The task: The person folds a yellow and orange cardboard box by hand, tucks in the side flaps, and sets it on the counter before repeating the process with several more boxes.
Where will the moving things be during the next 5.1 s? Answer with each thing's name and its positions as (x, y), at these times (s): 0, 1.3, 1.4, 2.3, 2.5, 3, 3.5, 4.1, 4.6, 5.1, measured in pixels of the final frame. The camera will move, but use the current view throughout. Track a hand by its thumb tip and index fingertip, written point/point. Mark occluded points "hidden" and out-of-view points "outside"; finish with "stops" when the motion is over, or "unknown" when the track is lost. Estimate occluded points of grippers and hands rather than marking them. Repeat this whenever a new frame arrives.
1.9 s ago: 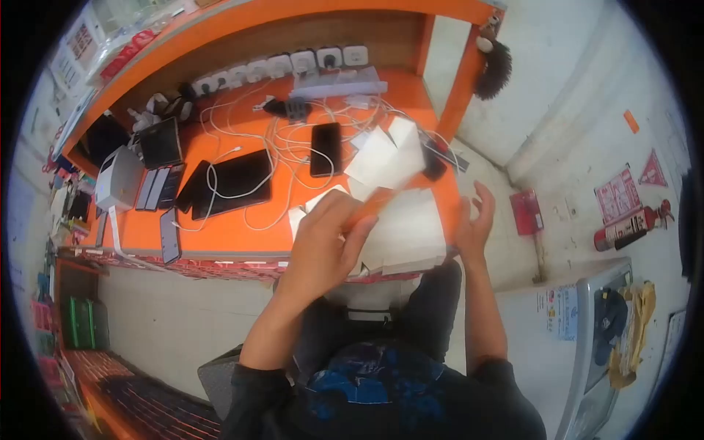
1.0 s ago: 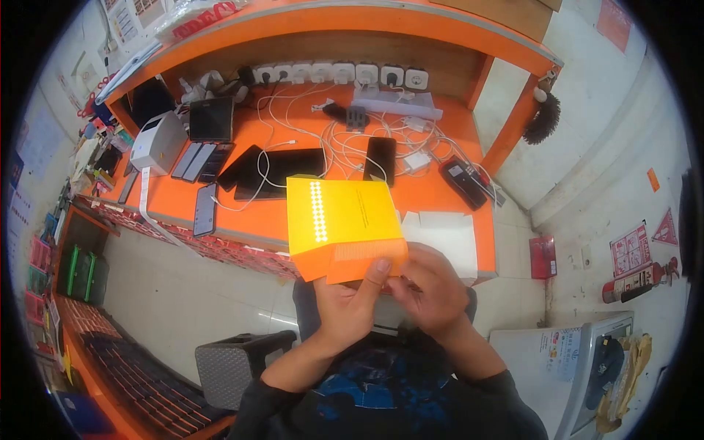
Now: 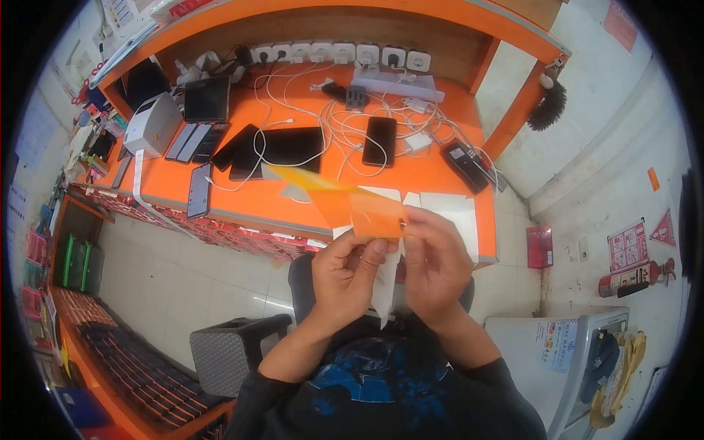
yellow and orange cardboard box: (354, 209) (348, 218) (345, 216) (337, 210) (337, 223) (346, 254) (349, 232) (347, 228) (323, 239) (315, 249)
left hand: (381, 248)/(385, 230) (380, 248)/(378, 231) (378, 249)/(376, 230) (355, 257)/(322, 207) (334, 247)/(315, 207) (325, 238)/(324, 232) (355, 253)/(348, 247) (362, 261)/(351, 246) (364, 276)/(369, 273) (308, 236)/(332, 232)
right hand: (405, 236)/(409, 225) (402, 247)/(399, 234) (398, 249)/(396, 235) (372, 267)/(383, 235) (372, 268)/(366, 247) (376, 255)/(382, 238) (375, 249)/(375, 237) (376, 256)/(378, 242) (379, 267)/(399, 237) (368, 279)/(362, 270)

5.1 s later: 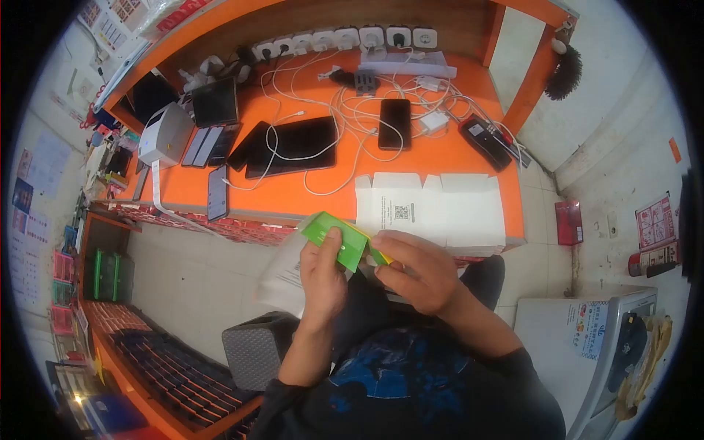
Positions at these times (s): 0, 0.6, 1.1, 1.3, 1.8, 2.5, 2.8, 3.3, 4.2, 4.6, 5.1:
yellow and orange cardboard box: (330, 244) (339, 235) (331, 234) (326, 232) (329, 238) (333, 232) (323, 233) (334, 278) (329, 260) (344, 238) (345, 230)
left hand: (322, 231)/(348, 224) (361, 246)/(370, 235) (374, 254)/(369, 237) (372, 253)/(365, 236) (361, 248)/(356, 229) (310, 229)/(320, 212) (338, 237)/(333, 215) (366, 264)/(358, 243) (369, 260)/(359, 240) (365, 260)/(344, 235) (366, 270)/(352, 232)
right hand: (386, 272)/(378, 263) (391, 264)/(390, 248) (389, 248)/(391, 239) (387, 247)/(390, 237) (377, 262)/(374, 242) (387, 263)/(387, 255) (387, 250)/(383, 237) (396, 247)/(400, 235) (385, 258)/(386, 248) (389, 256)/(406, 211) (399, 262)/(400, 202)

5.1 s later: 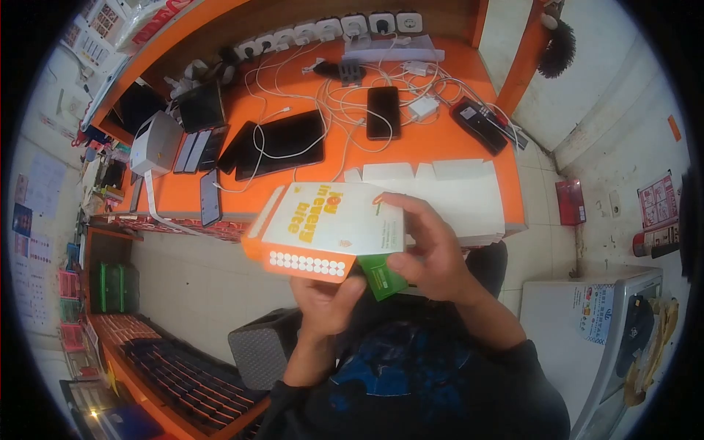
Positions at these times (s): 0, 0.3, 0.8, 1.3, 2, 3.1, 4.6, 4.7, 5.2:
yellow and orange cardboard box: (330, 231) (333, 219) (322, 225) (319, 227) (294, 232) (309, 221) (307, 258) (302, 264) (335, 221)
left hand: (355, 271)/(337, 232) (243, 237)/(258, 231) (323, 263)/(311, 252) (352, 256)/(343, 254) (375, 269)/(372, 259) (352, 251)/(352, 236) (354, 250)/(359, 238) (352, 248)/(352, 230) (313, 255)/(307, 224)
right hand: (389, 261)/(386, 197) (395, 244)/(396, 201) (367, 259)/(363, 252) (365, 253)/(369, 243) (365, 259)/(364, 232) (372, 256)/(379, 240) (376, 255)/(375, 242) (377, 264)/(367, 247) (390, 245)/(391, 213)

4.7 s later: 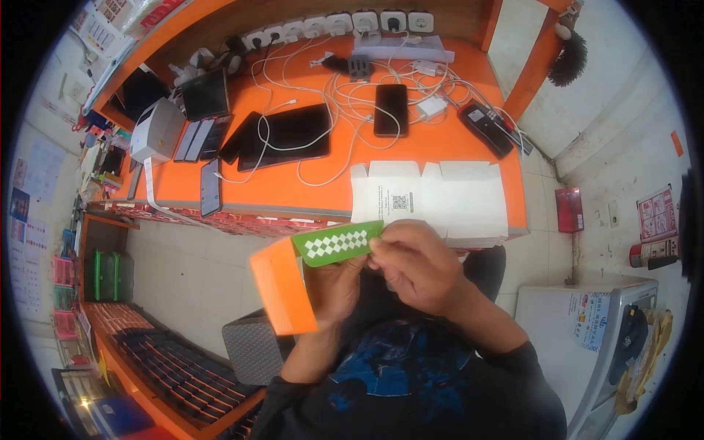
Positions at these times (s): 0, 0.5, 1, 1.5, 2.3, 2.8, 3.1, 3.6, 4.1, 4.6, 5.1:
yellow and orange cardboard box: (308, 258) (344, 215) (376, 283) (397, 302) (387, 255) (376, 266) (320, 237) (284, 261) (251, 301) (245, 268) (356, 235)
stack of flat cardboard box blanks: (431, 198) (431, 198) (431, 198) (431, 198) (431, 198) (431, 198) (434, 202) (419, 204) (396, 224) (343, 324) (356, 318)
left hand: (359, 244)/(360, 226) (321, 249)/(315, 217) (356, 265)/(355, 256) (368, 245)/(380, 241) (366, 237)/(378, 238) (348, 249)/(347, 256) (281, 224)/(284, 228) (239, 262)/(243, 259) (215, 310)/(220, 305) (206, 275)/(207, 266) (334, 233)/(304, 216)
right hand: (385, 262)/(377, 243) (399, 242)/(403, 210) (397, 284)/(415, 245) (395, 236)/(410, 244) (419, 206)/(398, 225) (423, 226)/(430, 231) (501, 197)/(519, 191) (475, 227)/(496, 225) (482, 260)/(498, 228) (387, 311)/(390, 291) (394, 303)/(408, 280)

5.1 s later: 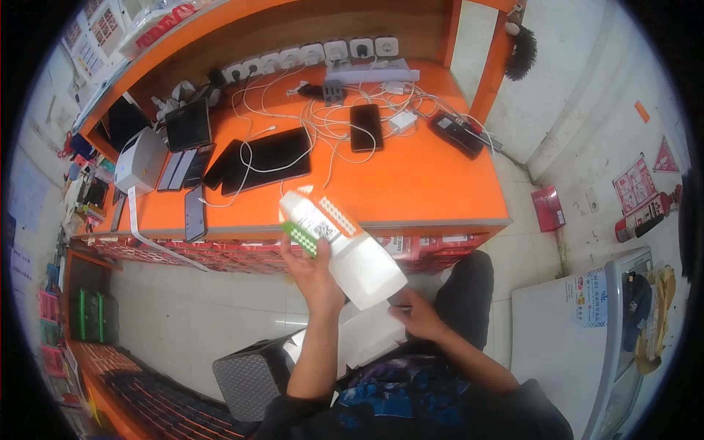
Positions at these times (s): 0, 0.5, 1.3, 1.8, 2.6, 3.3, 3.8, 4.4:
yellow and orange cardboard box: (343, 247) (373, 249) (405, 190) (407, 179) stops
yellow and orange cardboard box: hidden hidden hidden hidden (367, 343) (316, 301) (319, 294) (355, 301)
left hand: (322, 240)/(291, 229) (339, 255)/(323, 229) (379, 212)/(371, 187) (379, 215)/(367, 187) (368, 351)/(361, 345) (318, 330)/(308, 313) (331, 320)/(320, 305) (386, 329)/(370, 306)
right hand: (389, 316)/(399, 293) (418, 282)/(411, 238) (436, 229)/(423, 203) (425, 242)/(421, 220) (399, 304)/(395, 290) (358, 334)/(350, 330) (362, 332)/(360, 322) (399, 306)/(398, 299)

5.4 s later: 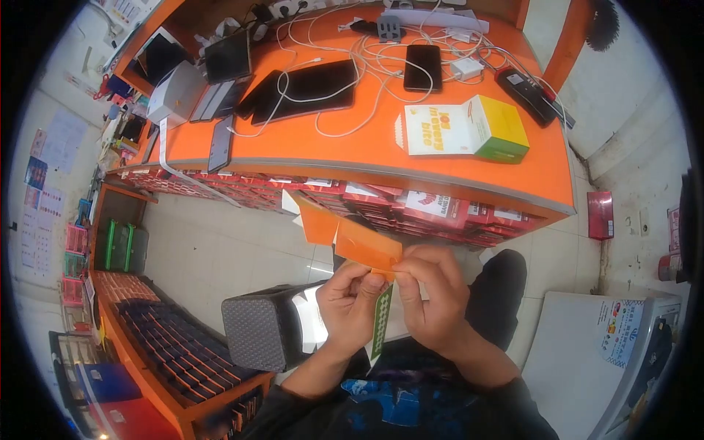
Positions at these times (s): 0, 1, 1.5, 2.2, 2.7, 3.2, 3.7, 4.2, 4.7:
yellow and orange cardboard box: (357, 244) (338, 223) (337, 260) (375, 247) (368, 237) (352, 239) (358, 262) (353, 251) (346, 236)
left hand: (377, 276)/(375, 263) (364, 270)/(362, 247) (329, 275)/(317, 247) (385, 274)/(381, 267) (377, 285)/(368, 269) (395, 292)/(393, 288) (339, 248)/(353, 233) (362, 267)/(369, 253) (385, 271)/(379, 251)
right hand: (398, 273)/(401, 262) (386, 290)/(382, 263) (379, 292)/(385, 281) (400, 273)/(407, 263) (393, 277)/(399, 268) (410, 272)/(430, 249) (389, 297)/(383, 292) (390, 285)/(395, 276) (400, 266)/(403, 258)

